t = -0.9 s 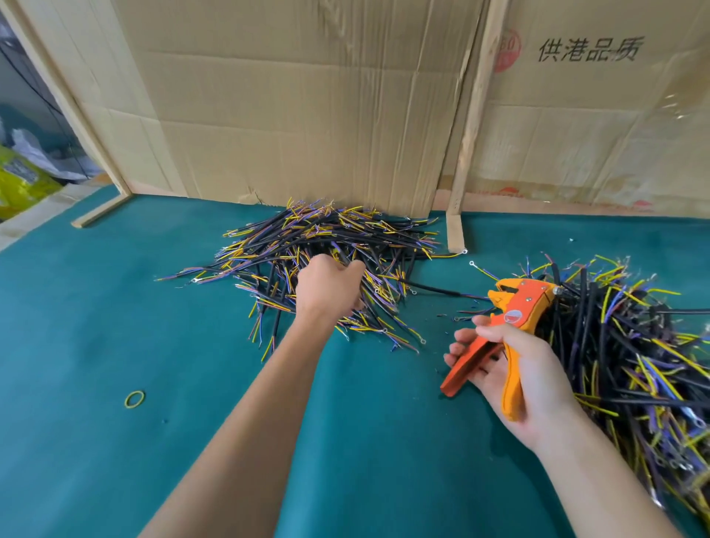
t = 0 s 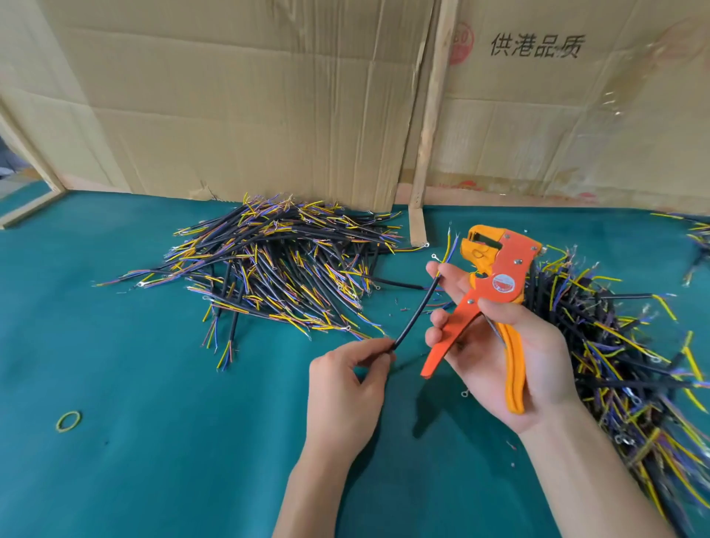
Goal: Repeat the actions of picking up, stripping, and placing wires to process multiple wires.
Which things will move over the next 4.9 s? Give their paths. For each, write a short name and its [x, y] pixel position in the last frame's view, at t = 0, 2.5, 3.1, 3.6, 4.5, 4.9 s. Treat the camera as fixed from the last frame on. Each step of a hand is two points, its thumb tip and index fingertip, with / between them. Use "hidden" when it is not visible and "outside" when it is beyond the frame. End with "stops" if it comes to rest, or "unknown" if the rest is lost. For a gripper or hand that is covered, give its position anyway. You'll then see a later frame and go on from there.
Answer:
orange wire stripper: [496, 294] [432, 324] [427, 327] [422, 330] [433, 345] [435, 346]
short black multi-core cable: [417, 314] [355, 387] [354, 391] [351, 390] [352, 342] [352, 342]
left hand: [384, 357]/[399, 346] [364, 323]/[359, 329] [355, 325]/[350, 327] [365, 321]/[355, 324] [373, 331]/[366, 332] [372, 330]/[367, 331]
right hand: [475, 301]/[433, 273] [408, 347]/[382, 327] [407, 351]/[378, 328] [403, 354]/[375, 332] [412, 382]/[388, 366] [405, 367]/[386, 370]

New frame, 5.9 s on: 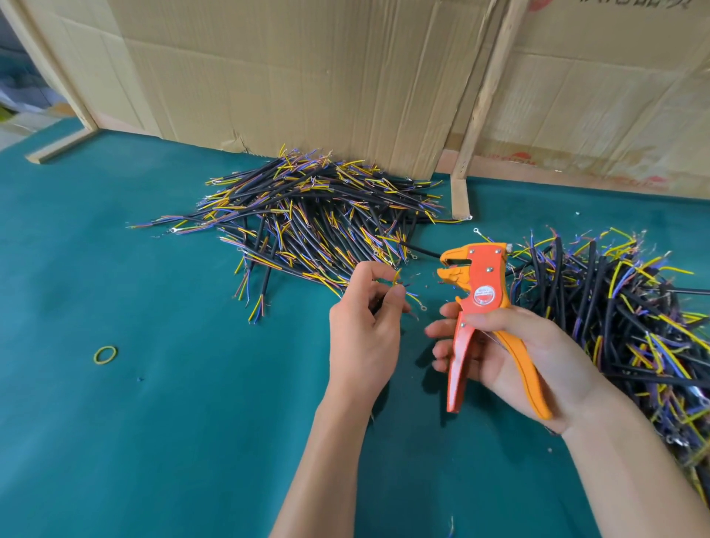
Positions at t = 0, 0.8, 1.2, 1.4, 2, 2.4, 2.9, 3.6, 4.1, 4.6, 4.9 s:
orange wire stripper: [484, 303] [462, 318] [468, 315] [470, 314] [463, 310] [460, 309] [481, 298] [439, 320] [445, 317] [457, 302] [473, 301]
short black multi-core cable: [379, 302] [378, 301] [379, 299] [386, 300] [376, 304] [370, 306] [370, 324] [373, 326] [375, 326] [377, 321] [421, 327]
left hand: [397, 288]/[397, 288] [395, 290]/[399, 295] [394, 291]/[399, 294] [400, 297]/[404, 301] [395, 297]/[393, 300] [389, 278]/[388, 283] [374, 283]/[380, 284] [378, 279]/[380, 294] [379, 278]/[384, 295] [374, 279]/[385, 289] [413, 256]/[418, 276]
right hand: [460, 330]/[435, 317] [440, 346]/[416, 339] [438, 336]/[416, 339] [441, 333]/[418, 339] [432, 329]/[411, 330] [424, 331]/[407, 331] [446, 328]/[429, 314] [413, 369]/[400, 343] [405, 355]/[410, 346] [419, 336]/[419, 324] [440, 317]/[418, 300]

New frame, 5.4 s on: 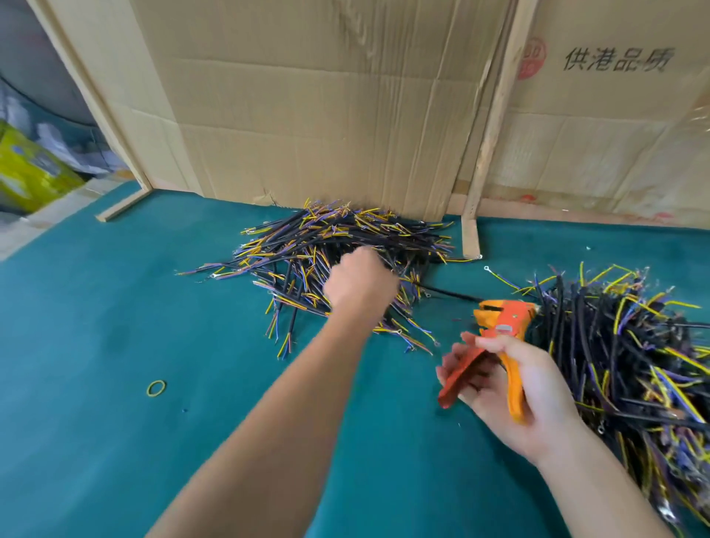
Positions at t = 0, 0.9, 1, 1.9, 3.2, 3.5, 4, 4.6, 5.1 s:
orange wire stripper: [503, 336] [526, 331] [522, 330] [471, 339] [498, 327] [502, 325] [481, 333] stops
short black multi-core cable: hidden hidden [363, 286] [417, 334] [425, 371] [437, 382] [425, 401] [426, 404] [405, 397]
left hand: [376, 276]/[367, 272] [354, 287]/[363, 294] [364, 307]/[374, 312] [418, 371]/[423, 376] [432, 344]/[435, 322] [444, 358]/[449, 323] [424, 332]/[429, 325] [418, 339]/[417, 335] [407, 332]/[409, 333]
right hand: [470, 341]/[457, 335] [493, 333]/[483, 325] [488, 335]/[478, 326] [452, 371]/[424, 346] [476, 352]/[445, 328] [477, 348]/[450, 318] [456, 359]/[429, 330] [460, 358]/[432, 332] [461, 357]/[438, 333]

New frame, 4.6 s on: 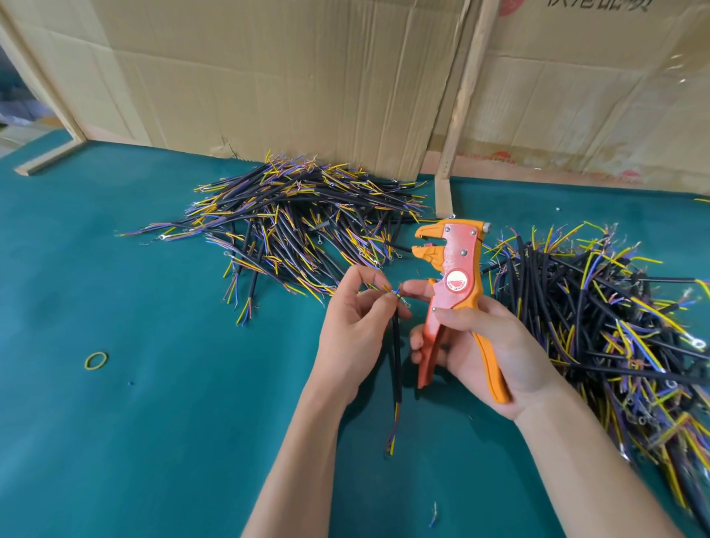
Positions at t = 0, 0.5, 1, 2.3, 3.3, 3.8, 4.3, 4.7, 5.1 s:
orange wire stripper: [456, 288] [457, 289] [458, 289] [439, 313] [443, 311] [439, 313] [437, 312] [434, 315] [428, 314]
short black multi-core cable: [396, 364] [375, 358] [370, 351] [361, 344] [359, 345] [364, 343] [360, 344] stops
left hand: [388, 299]/[388, 294] [378, 292]/[380, 293] [381, 286]/[383, 288] [368, 281]/[371, 286] [376, 285]/[379, 281] [372, 287]/[378, 287] [371, 284]/[377, 292] [369, 285]/[371, 290] [363, 286]/[370, 300]
right hand: [432, 315]/[404, 291] [433, 315]/[410, 291] [436, 312]/[407, 290] [417, 352]/[391, 340] [416, 337]/[392, 337] [412, 344]/[391, 338] [409, 350]/[392, 339] [407, 348]/[388, 340] [420, 343]/[388, 325]

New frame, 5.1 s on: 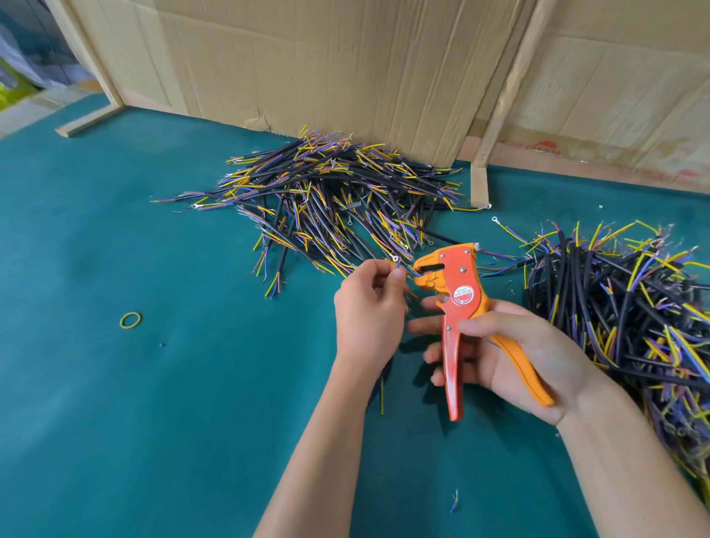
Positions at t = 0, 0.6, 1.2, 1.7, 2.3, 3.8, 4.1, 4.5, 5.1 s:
orange wire stripper: [464, 303] [476, 291] [462, 304] [463, 306] [466, 303] [470, 295] [471, 299] [471, 303] [475, 304]
left hand: [395, 270]/[401, 284] [391, 264]/[396, 278] [393, 264]/[398, 276] [394, 265]/[398, 275] [398, 266]/[401, 274] [397, 267]/[399, 265] [395, 266]/[400, 263] [400, 275]/[406, 272] [402, 276]/[409, 273]
right hand: [454, 331]/[419, 310] [456, 302]/[429, 286] [428, 343]/[421, 331] [432, 353]/[424, 331] [431, 356]/[428, 330] [425, 332]/[446, 325] [438, 346]/[436, 321] [443, 356]/[434, 324] [449, 361]/[439, 328]

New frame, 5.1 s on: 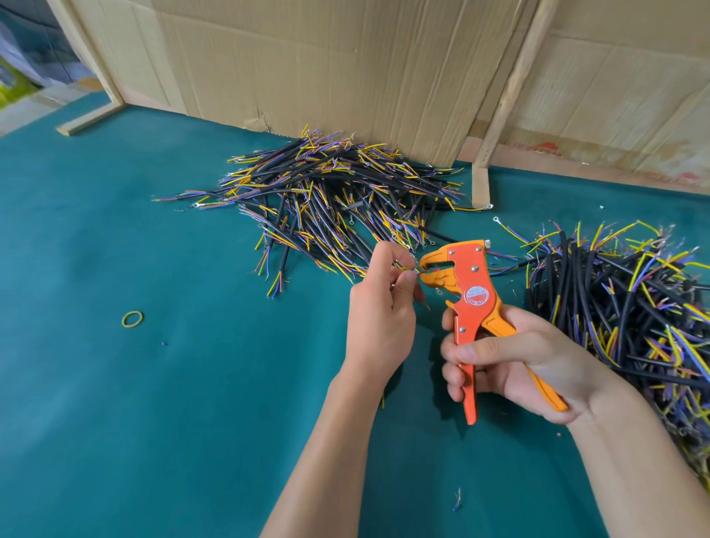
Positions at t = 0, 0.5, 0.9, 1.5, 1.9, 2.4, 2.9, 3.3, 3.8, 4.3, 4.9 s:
orange wire stripper: [477, 304] [477, 304] [479, 294] [493, 280] [482, 278] [481, 278] [505, 274] [487, 294] [484, 297] [488, 296] [490, 295]
short black multi-core cable: [392, 324] [391, 324] [389, 320] [390, 319] [393, 325] [389, 324] [393, 319] [392, 308] stops
left hand: [404, 275]/[411, 273] [405, 275]/[411, 272] [401, 270]/[407, 269] [413, 264]/[419, 258] [417, 269]/[420, 280] [402, 269]/[404, 281] [407, 279]/[409, 287] [400, 267]/[405, 270] [406, 269]/[411, 271] stops
right hand: [452, 360]/[441, 327] [447, 346]/[449, 333] [433, 339]/[458, 325] [455, 315]/[445, 291] [443, 317]/[429, 278] [445, 312]/[426, 272] [477, 296]/[447, 277] [461, 332]/[435, 313] [451, 344]/[435, 317] [453, 337]/[446, 318] [454, 334]/[451, 320]

